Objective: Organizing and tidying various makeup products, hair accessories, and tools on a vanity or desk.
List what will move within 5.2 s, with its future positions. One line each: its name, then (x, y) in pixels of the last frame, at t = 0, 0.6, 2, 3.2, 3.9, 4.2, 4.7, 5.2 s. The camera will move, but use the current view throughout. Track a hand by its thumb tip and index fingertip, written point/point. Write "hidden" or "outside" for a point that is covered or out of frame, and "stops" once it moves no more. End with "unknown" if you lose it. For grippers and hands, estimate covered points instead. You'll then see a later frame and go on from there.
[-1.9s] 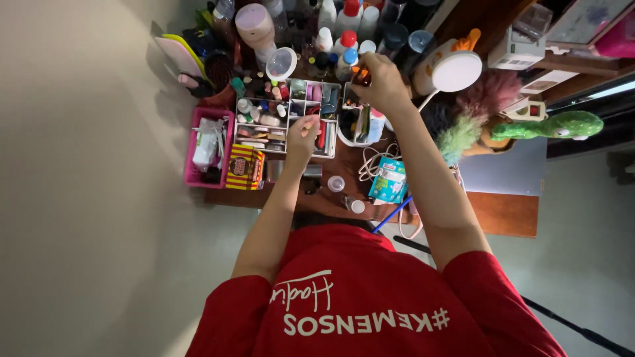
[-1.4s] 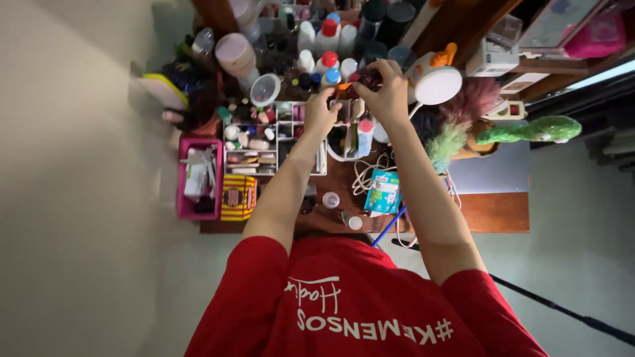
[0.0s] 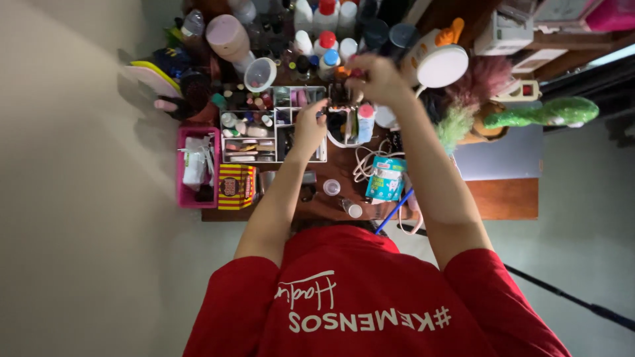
teal packet: (386, 179) (386, 179) (364, 180) (336, 161) (342, 144) (340, 141) (332, 137) (304, 91)
left hand: (324, 116)/(326, 100) (358, 143)/(354, 132) (351, 189)/(346, 192) (290, 167)/(288, 164) (303, 143)/(304, 128) (299, 137)/(301, 124) (299, 133)/(301, 128) (295, 131)/(294, 120)
right hand: (349, 85)/(347, 68) (401, 161)/(424, 147) (376, 193)/(373, 183) (327, 167)/(330, 159) (338, 148)/(347, 142) (334, 144)/(341, 141) (327, 139)/(336, 134) (304, 96)/(313, 88)

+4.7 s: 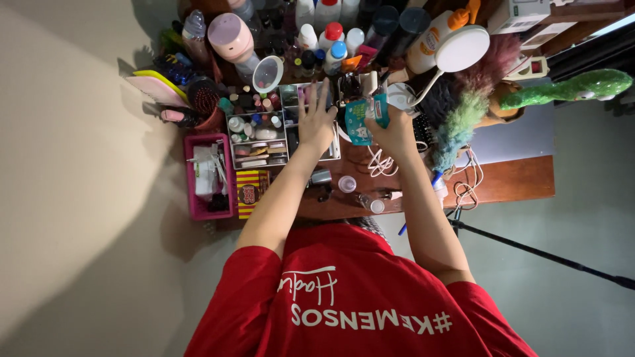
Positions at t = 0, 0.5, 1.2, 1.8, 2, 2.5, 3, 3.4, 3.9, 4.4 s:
teal packet: (365, 119) (338, 73) (335, 90) (333, 104) (333, 108) (332, 111) (332, 106) (332, 103) stops
coiled white cable: (381, 163) (381, 163) (381, 163) (381, 163) (381, 163) (381, 163) (381, 163) (381, 163) (379, 157) (380, 138)
left hand: (330, 118)/(332, 113) (326, 116)/(324, 105) (322, 119)/(323, 117) (324, 119)/(322, 106) (324, 120)/(324, 106) (319, 110)/(315, 93) (323, 111)/(314, 99) (316, 112)/(312, 96) (318, 133)/(318, 119) (374, 154)/(364, 140)
right hand: (367, 120)/(375, 114) (344, 76)/(353, 67) (334, 82)/(338, 78) (338, 90)/(340, 89) (335, 85)/(337, 83) (315, 96)/(328, 81) (322, 91)/(324, 86) (327, 96)/(328, 86) (375, 155)/(374, 142) (372, 159)/(376, 143)

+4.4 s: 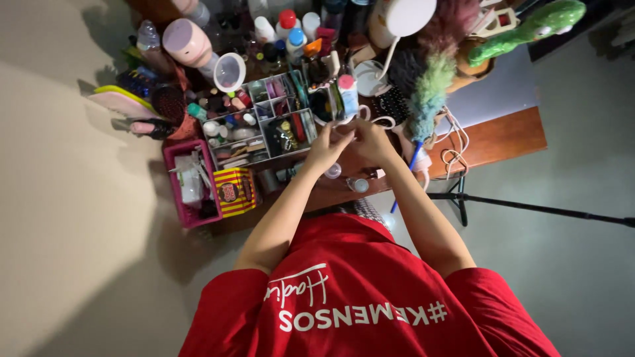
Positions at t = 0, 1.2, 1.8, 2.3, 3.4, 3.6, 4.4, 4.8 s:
rainbow feather duster: (437, 77) (471, 110) (526, 149) (497, 151) (540, 109) stops
coiled white cable: (355, 119) (417, 136) (388, 154) stops
beige fabric pouch: hidden (453, 132) (456, 131) (463, 142) (484, 152) (476, 156) (468, 185) (462, 173)
left hand: (351, 135)/(339, 122) (447, 145)/(434, 135) (470, 159)/(464, 148) (465, 157)/(457, 128) (473, 165)/(464, 145) (451, 163)/(452, 154) (465, 176)/(461, 172) (440, 157)/(438, 156)
right hand: (349, 139)/(351, 124) (502, 166)/(506, 152) (535, 200)/(541, 193) (516, 198)/(515, 185) (501, 155)/(507, 135) (506, 147)/(502, 139) (485, 175)/(488, 165) (491, 166)/(488, 157)

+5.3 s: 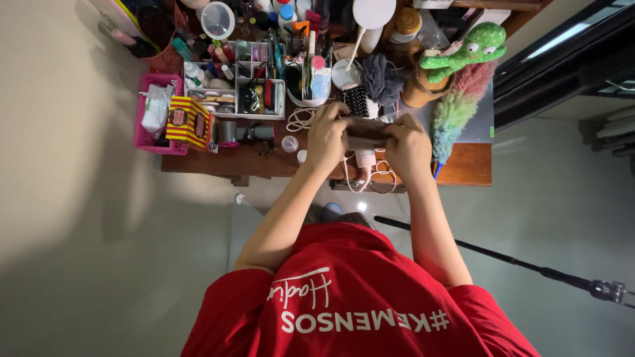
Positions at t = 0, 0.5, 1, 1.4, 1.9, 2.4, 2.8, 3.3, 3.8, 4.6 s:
beige fabric pouch: (365, 134) (367, 139) (360, 119) (348, 126) (351, 114) (333, 109) (303, 95) (302, 95) (320, 97) (326, 92)
pink hot air brush: (359, 111) (359, 111) (359, 111) (359, 111) (359, 111) (359, 111) (359, 111) (366, 121) (402, 101) (383, 94)
left hand: (341, 131)/(352, 124) (336, 128)/(349, 123) (348, 123)/(369, 117) (320, 109)/(336, 103) (329, 111)/(337, 95) (299, 98)/(303, 90) (288, 85)/(286, 64) (282, 96)/(281, 69) (303, 97)/(304, 65) (312, 99)/(318, 63)
right hand: (394, 136)/(385, 128) (408, 133)/(402, 126) (370, 127)/(372, 103) (388, 113)/(388, 110) (383, 111)/(390, 107) (386, 96)/(387, 93) (362, 130)/(368, 127) (361, 144)/(364, 131) (387, 131)/(388, 113) (373, 118)/(374, 100)

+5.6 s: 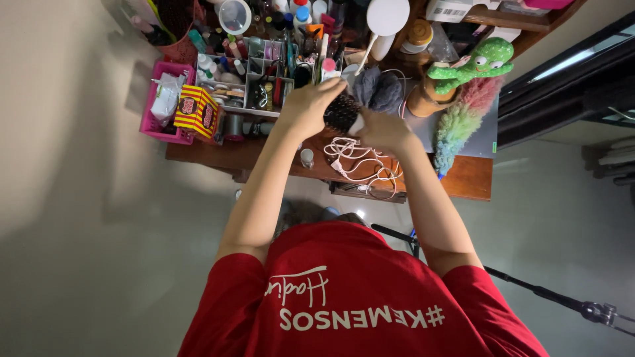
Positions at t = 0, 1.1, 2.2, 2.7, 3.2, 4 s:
beige fabric pouch: (332, 99) (326, 96) (364, 74) (318, 83) (263, 67) (245, 92)
pink hot air brush: (354, 121) (359, 153) (375, 131) (374, 146) (363, 125) (367, 122)
left hand: (316, 106)/(343, 81) (348, 117)/(347, 114) (348, 126)/(349, 123) (286, 45)/(286, 42) (235, 52)/(224, 37) (196, 62)/(194, 50)
right hand: (362, 139)/(364, 109) (343, 130)/(365, 92) (374, 108)/(364, 114) (367, 158)/(369, 103) (363, 144)/(374, 112) (298, 122)/(304, 77)

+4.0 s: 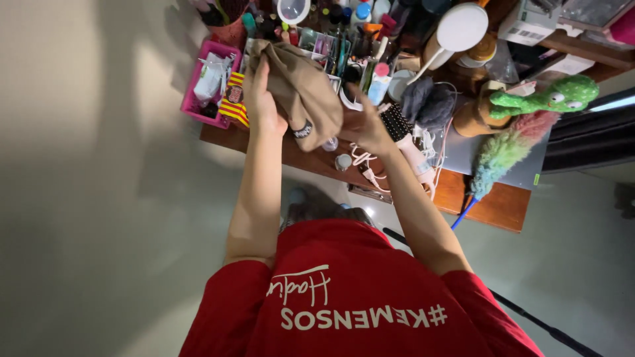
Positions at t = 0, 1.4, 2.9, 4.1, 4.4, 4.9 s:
beige fabric pouch: (301, 96) (237, 82) (286, 62) (301, 85) (304, 62) (299, 71)
gray and magenta hair dryer: hidden (272, 113) (291, 36) hidden hidden hidden
left hand: (262, 60)/(261, 47) (208, 66)/(213, 50) (292, 66)/(294, 22) (283, 47)/(293, 42) (281, 38)/(293, 37) (266, 33)/(284, 28)
right hand: (342, 132)/(358, 90) (299, 132)/(296, 112) (303, 79)/(309, 43) (319, 71)/(331, 76) (323, 80)/(330, 62) (346, 83)/(352, 75)

